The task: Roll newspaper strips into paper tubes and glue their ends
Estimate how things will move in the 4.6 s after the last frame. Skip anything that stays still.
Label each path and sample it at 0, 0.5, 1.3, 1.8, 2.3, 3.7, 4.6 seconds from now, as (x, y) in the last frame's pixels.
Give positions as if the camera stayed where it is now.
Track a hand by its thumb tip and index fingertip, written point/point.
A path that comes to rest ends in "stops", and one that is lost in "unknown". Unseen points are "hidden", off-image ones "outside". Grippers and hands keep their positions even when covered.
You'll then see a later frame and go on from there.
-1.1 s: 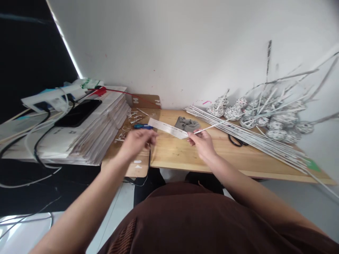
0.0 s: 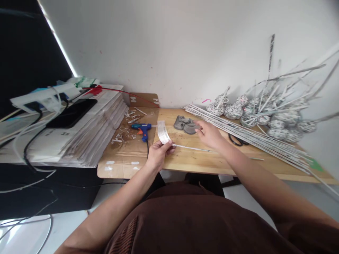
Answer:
rolled newspaper tube: (196, 149) (195, 153) (186, 152) (184, 154) stops
left hand: (174, 142)/(172, 142) (174, 144)/(172, 143) (173, 145)/(172, 145) (173, 145)/(172, 147) (176, 149)/(173, 147) stops
right hand: (195, 130)/(191, 123) (182, 124)/(186, 130) (191, 155)/(193, 156) (190, 156)/(189, 163) (191, 159)/(192, 163) (189, 159)/(190, 157) (188, 157)/(189, 161)

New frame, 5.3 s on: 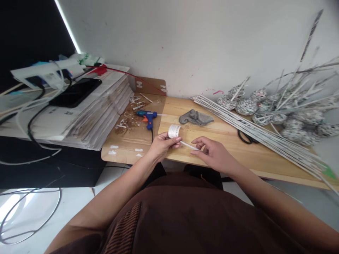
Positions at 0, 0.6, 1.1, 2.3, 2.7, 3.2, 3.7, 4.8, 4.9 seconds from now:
rolled newspaper tube: (191, 147) (191, 146) (189, 145) (183, 142) (183, 144) (184, 146) (183, 148) (176, 142) (176, 141)
left hand: (182, 139)/(179, 137) (181, 138)/(178, 136) (181, 137)/(179, 137) (178, 135)/(177, 135) (182, 137)/(180, 137) (181, 140)/(178, 138) (180, 140)/(176, 140) (169, 135)/(166, 136) (168, 134)/(166, 134)
right hand: (193, 151)/(193, 147) (193, 150)/(193, 150) (194, 147)/(193, 152) (181, 141)/(180, 141) (182, 144)/(180, 144) (184, 150)/(186, 151) (186, 148)/(186, 156) (179, 146)/(180, 146) (178, 145)/(180, 143)

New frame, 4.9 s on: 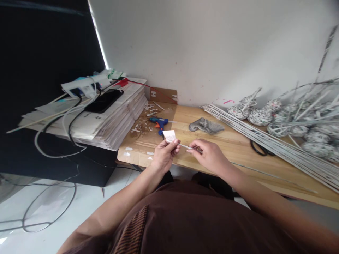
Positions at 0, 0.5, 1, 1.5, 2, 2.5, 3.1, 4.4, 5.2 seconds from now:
rolled newspaper tube: (186, 147) (184, 145) (183, 146) (184, 146) (185, 144) (183, 143) (181, 146) (180, 142) (180, 145)
left hand: (179, 140)/(176, 140) (175, 138)/(173, 139) (174, 138)/(172, 139) (175, 139)/(173, 141) (170, 136)/(169, 137) (169, 134)/(168, 136) (171, 136)/(170, 136) (163, 127)/(168, 131) (159, 121)/(166, 128)
right hand: (188, 151)/(190, 149) (187, 147)/(189, 149) (187, 146)/(188, 154) (187, 147)/(190, 154) (190, 148)/(190, 152) (187, 148)/(187, 149) (185, 145)/(182, 155) (185, 148)/(185, 152) (182, 146)/(180, 157)

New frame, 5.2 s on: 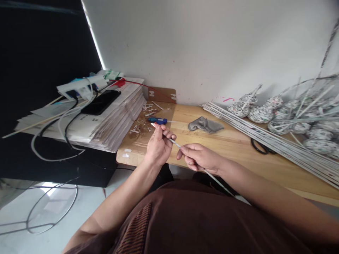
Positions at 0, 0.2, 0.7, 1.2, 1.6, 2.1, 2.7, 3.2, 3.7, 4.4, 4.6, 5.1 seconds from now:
rolled newspaper tube: (179, 146) (179, 148) (182, 147) (181, 146) (175, 144) (183, 146) (187, 144) (185, 146) (185, 147) (187, 149) (183, 146) (181, 148)
left hand: (156, 122)/(164, 129) (156, 125)/(163, 132) (155, 128)/(163, 135) (160, 131)/(166, 136) (160, 131)/(167, 137) (156, 129)/(162, 135) (151, 131)/(159, 135) (156, 132)/(163, 135) stops
right hand: (180, 147)/(179, 157) (181, 148)/(180, 158) (186, 152)/(189, 155) (185, 148)/(185, 151) (175, 144)/(179, 151) (182, 151)/(187, 155) (193, 149)/(192, 147) (191, 148)/(191, 155) (189, 150)/(190, 158) (189, 150)/(191, 161) (187, 150)/(190, 156) (184, 149)/(184, 158)

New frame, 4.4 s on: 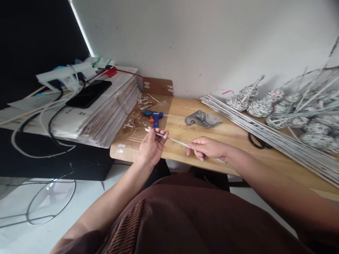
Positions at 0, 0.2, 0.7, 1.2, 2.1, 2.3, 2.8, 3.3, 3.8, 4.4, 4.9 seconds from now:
rolled newspaper tube: (183, 144) (179, 141) (176, 143) (174, 139) (171, 142) (175, 141) (174, 139) (171, 138) (167, 137) (166, 135) (164, 136)
left hand: (150, 126)/(158, 131) (150, 126)/(157, 132) (151, 128)/(159, 132) (156, 127)/(160, 130) (156, 127)/(162, 130) (151, 127)/(157, 130) (149, 128)/(156, 130) (150, 129)/(157, 129) (157, 129)/(161, 129) (154, 128)/(159, 130) (152, 129)/(156, 130)
right hand: (186, 145)/(187, 156) (183, 146)/(186, 151) (180, 144)/(180, 154) (175, 141)/(177, 148) (171, 140)/(172, 153) (176, 147)/(182, 151) (177, 141)/(178, 142) (174, 139)/(175, 144) (168, 138)/(169, 144) (168, 137)/(171, 142) (167, 136)/(168, 144)

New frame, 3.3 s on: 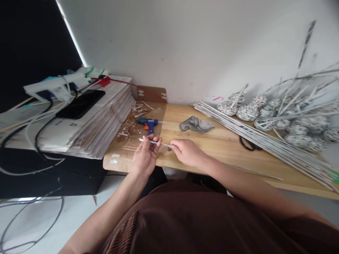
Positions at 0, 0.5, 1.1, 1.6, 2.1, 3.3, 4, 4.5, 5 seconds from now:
rolled newspaper tube: (166, 145) (162, 145) (161, 142) (159, 144) (157, 145) (158, 146) (152, 144) (151, 143) (156, 143)
left hand: (145, 137)/(152, 137) (152, 137)/(156, 137) (149, 136)/(155, 138) (147, 138)/(151, 138) (146, 139)/(151, 140) (141, 141)/(145, 142) (139, 139)/(142, 139) (142, 137)/(147, 138) (139, 135)/(144, 137)
right hand: (170, 146)/(171, 151) (163, 146)/(165, 152) (164, 144)/(167, 149) (162, 144)/(164, 151) (159, 147)/(161, 152) (162, 150)/(165, 152) (155, 145)/(159, 150) (150, 143)/(153, 150) (158, 145)/(161, 154)

